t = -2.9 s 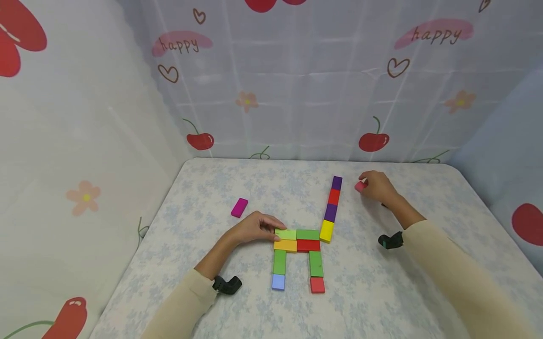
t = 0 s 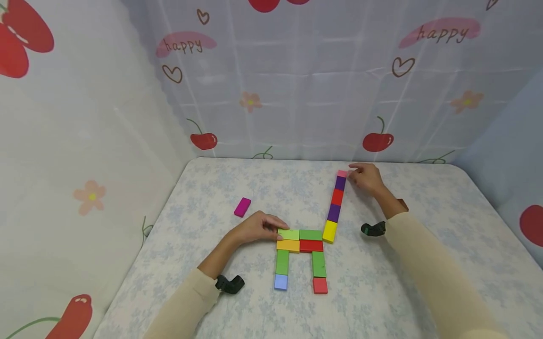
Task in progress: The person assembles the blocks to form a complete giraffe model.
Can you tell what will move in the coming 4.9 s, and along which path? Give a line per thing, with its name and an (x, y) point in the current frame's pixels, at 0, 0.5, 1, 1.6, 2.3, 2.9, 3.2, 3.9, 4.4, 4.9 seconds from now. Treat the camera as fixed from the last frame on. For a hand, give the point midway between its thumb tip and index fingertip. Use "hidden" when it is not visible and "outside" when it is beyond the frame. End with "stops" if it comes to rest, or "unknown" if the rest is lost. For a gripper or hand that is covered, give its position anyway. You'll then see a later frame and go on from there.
brown triangular block: (403, 203) (403, 203) (403, 203) (393, 203) (391, 200) (391, 199) (391, 199) (388, 191) (378, 184) (364, 178)
right hand: (353, 169) (372, 167) (397, 182) (396, 199) (395, 194) (394, 200) (395, 199) (393, 190) (384, 184) (369, 179)

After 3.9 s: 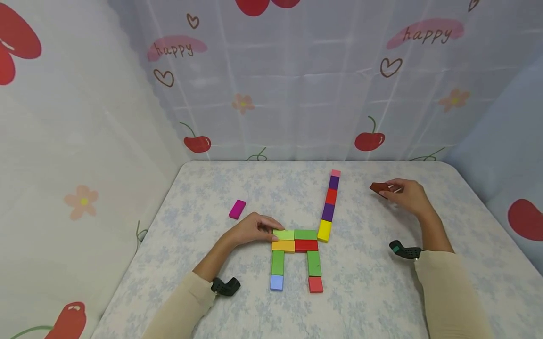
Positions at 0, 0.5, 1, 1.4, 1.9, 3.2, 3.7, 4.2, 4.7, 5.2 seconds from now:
brown triangular block: (380, 188) (370, 182) (356, 177) (353, 176) stops
right hand: (385, 188) (376, 182) (361, 178) (358, 177) (357, 178) (356, 175) (355, 174) (357, 176) (362, 182) (360, 191)

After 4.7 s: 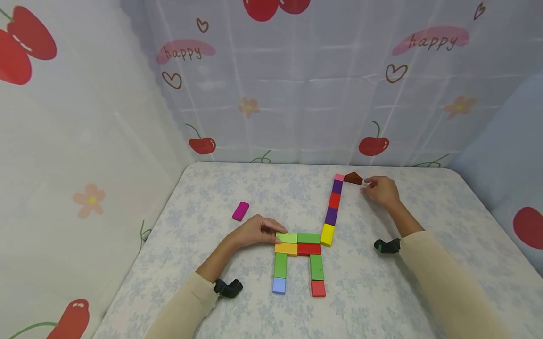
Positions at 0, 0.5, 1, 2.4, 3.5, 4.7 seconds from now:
left hand: (286, 238) (286, 238) (286, 237) (286, 237) (256, 212) (251, 215)
right hand: (366, 186) (364, 194) (354, 209) (332, 237) stops

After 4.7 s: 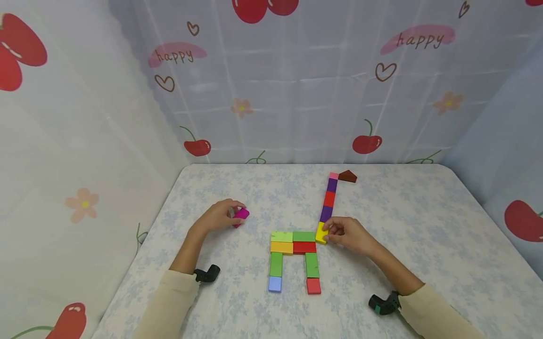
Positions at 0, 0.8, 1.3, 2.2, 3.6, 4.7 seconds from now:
magenta rectangular block: (241, 217) (249, 230) (257, 241) stops
left hand: (246, 215) (255, 230) (264, 241) (267, 241) (263, 243) (263, 243)

